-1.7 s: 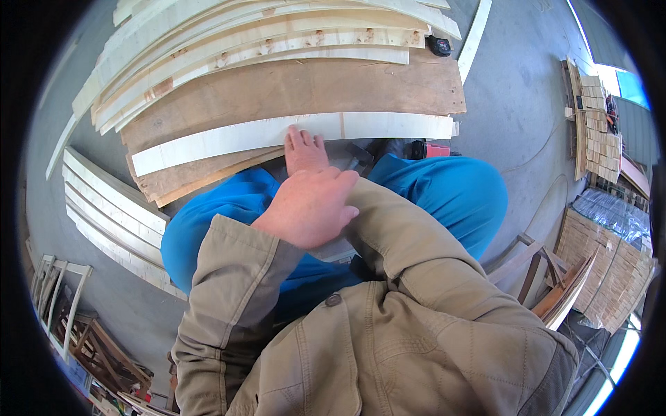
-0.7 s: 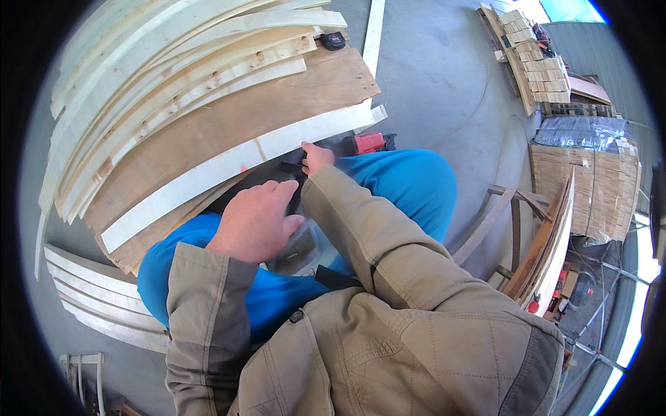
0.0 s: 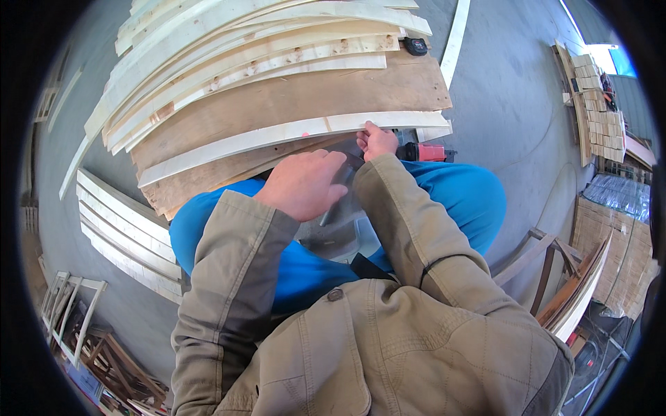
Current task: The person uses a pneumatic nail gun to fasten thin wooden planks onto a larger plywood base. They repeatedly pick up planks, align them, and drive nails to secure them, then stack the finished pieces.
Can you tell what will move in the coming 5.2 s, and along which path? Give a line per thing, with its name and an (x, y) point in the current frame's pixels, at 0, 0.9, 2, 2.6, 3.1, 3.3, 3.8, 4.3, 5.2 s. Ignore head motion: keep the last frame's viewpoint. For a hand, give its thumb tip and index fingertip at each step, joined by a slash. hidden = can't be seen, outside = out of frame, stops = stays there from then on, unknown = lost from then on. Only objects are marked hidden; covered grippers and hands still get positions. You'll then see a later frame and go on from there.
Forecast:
thin pale curved wooden plank: (297, 130) (283, 123) (275, 122) (285, 128) (268, 126) stops
pale curved wooden plank with small knots: hidden hidden hidden (221, 17) (221, 17) (221, 17) (221, 17) (210, 31) (186, 73)
left hand: (340, 192)/(339, 162) (208, 148)/(200, 122) (221, 149)/(216, 145) (231, 155)/(225, 142) (231, 157)/(223, 142) (212, 148)/(204, 134) (289, 186)/(288, 140) (284, 196)/(282, 149) (278, 155)/(268, 128)
right hand: (366, 122)/(369, 124) (369, 106)/(376, 112) (361, 109)/(365, 101) (358, 109)/(365, 99) (352, 80)/(360, 68) (361, 58)/(369, 45) outside outside (329, 32)/(341, 18)

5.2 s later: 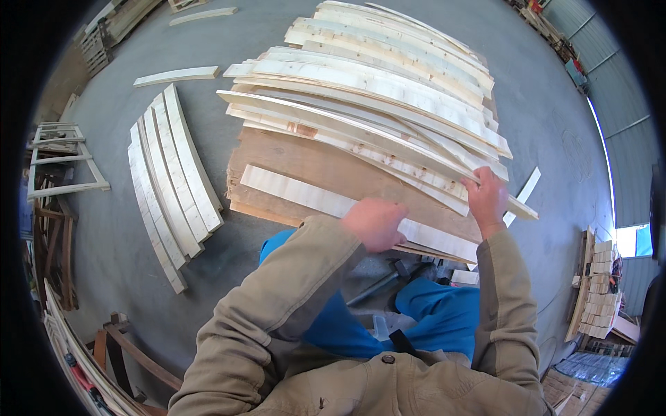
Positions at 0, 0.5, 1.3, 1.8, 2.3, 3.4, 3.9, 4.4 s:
pale curved wooden plank with small knots: (375, 133) (390, 149) (395, 173) (370, 197) (365, 211) (362, 214) (371, 184) (366, 219)
left hand: (399, 240)/(400, 217) (357, 149)/(342, 146) (308, 128)/(316, 126) (287, 161)/(291, 161) (294, 176)/(296, 178) (312, 199)/(315, 201) (330, 167)/(340, 172) (324, 210)/(333, 217)
right hand: (464, 179)/(476, 176) (493, 223)/(503, 221) (480, 244)/(493, 232) (445, 252)/(449, 226) (440, 261)/(441, 244) (449, 263)/(451, 238) (460, 250)/(466, 227) (453, 261)/(454, 242)

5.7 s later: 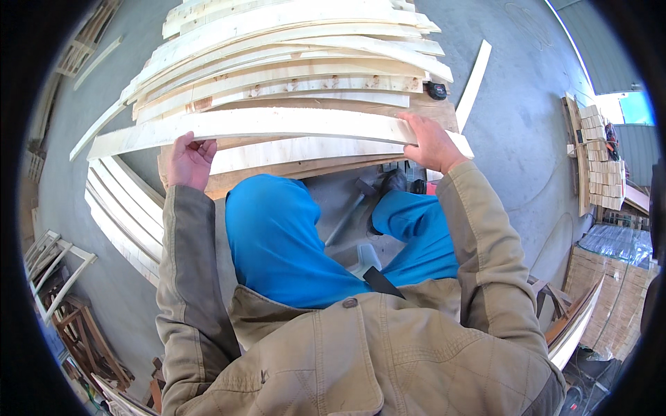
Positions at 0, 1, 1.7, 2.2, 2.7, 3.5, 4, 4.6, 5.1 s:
pale curved wooden plank with small knots: (286, 122) (313, 164) (309, 152) (314, 149) (311, 134) (332, 152) (336, 149) (339, 150) (328, 150)
left hand: (188, 133)/(195, 131) (241, 182)/(251, 181) (247, 179)/(231, 160) (241, 171)/(243, 145) (237, 153)/(242, 128) (237, 173)/(240, 149) (244, 173)/(245, 146) (256, 170)/(258, 145) (256, 170)/(258, 144)
right hand: (407, 146)/(403, 119) (390, 153)/(397, 152) (389, 162)/(388, 128) (395, 153)/(386, 134) (399, 141)/(391, 120) (390, 155)/(384, 139) (394, 152)/(392, 139) (404, 153)/(401, 139) (404, 155)/(399, 136)

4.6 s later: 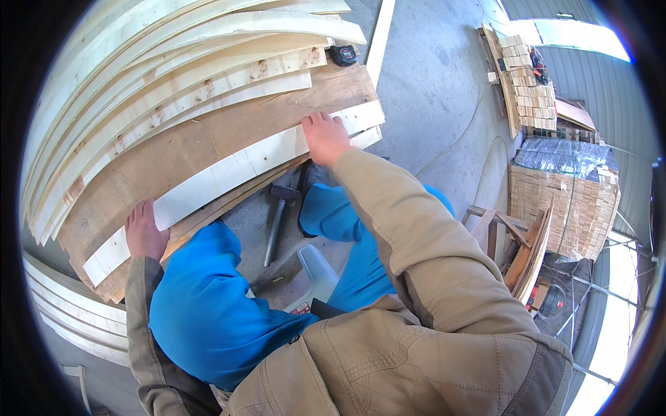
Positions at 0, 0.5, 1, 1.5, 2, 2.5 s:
pale curved wooden plank with small knots: (239, 167) (227, 174) (221, 179) stops
left hand: (161, 229)/(149, 200) (161, 231)/(149, 200) (150, 240)/(140, 214) (155, 239)/(142, 213) (153, 240)/(144, 212) (151, 235)/(144, 211)

